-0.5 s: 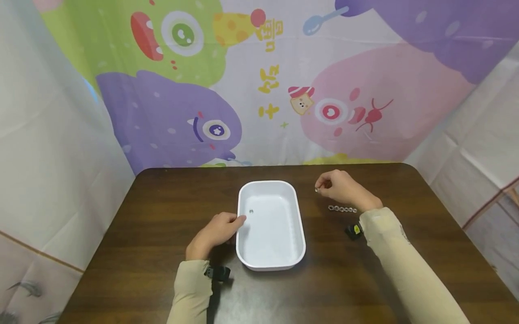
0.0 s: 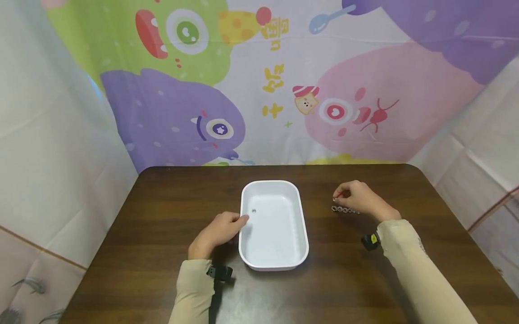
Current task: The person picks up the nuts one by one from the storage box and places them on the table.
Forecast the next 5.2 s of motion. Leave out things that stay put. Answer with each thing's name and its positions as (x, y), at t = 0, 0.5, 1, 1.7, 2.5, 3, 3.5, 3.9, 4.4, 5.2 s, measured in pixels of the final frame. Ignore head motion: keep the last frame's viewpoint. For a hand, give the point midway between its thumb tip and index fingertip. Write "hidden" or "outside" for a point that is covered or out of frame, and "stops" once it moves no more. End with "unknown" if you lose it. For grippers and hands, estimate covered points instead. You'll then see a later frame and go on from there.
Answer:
small silver hex nut: (334, 199) (352, 203) (363, 208) stops
right hand: (330, 198) (346, 201) (356, 206) (357, 210) (355, 210) (353, 202) (338, 189) (316, 184) (280, 180) (254, 192)

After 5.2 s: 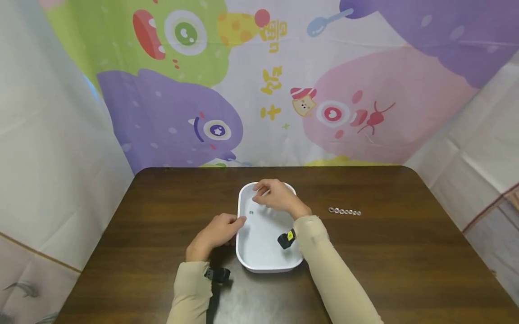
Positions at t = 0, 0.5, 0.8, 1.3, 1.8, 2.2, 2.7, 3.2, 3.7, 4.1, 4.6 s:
small silver hex nut: (251, 212) (251, 212) (250, 212) (251, 210) (253, 207) (255, 205) (263, 193) (295, 185) (329, 194) (348, 204) (360, 208)
right hand: (252, 193) (251, 204) (248, 209) (250, 209) (252, 211) (255, 204) (261, 194) (291, 184) (325, 192) (341, 201) (354, 207)

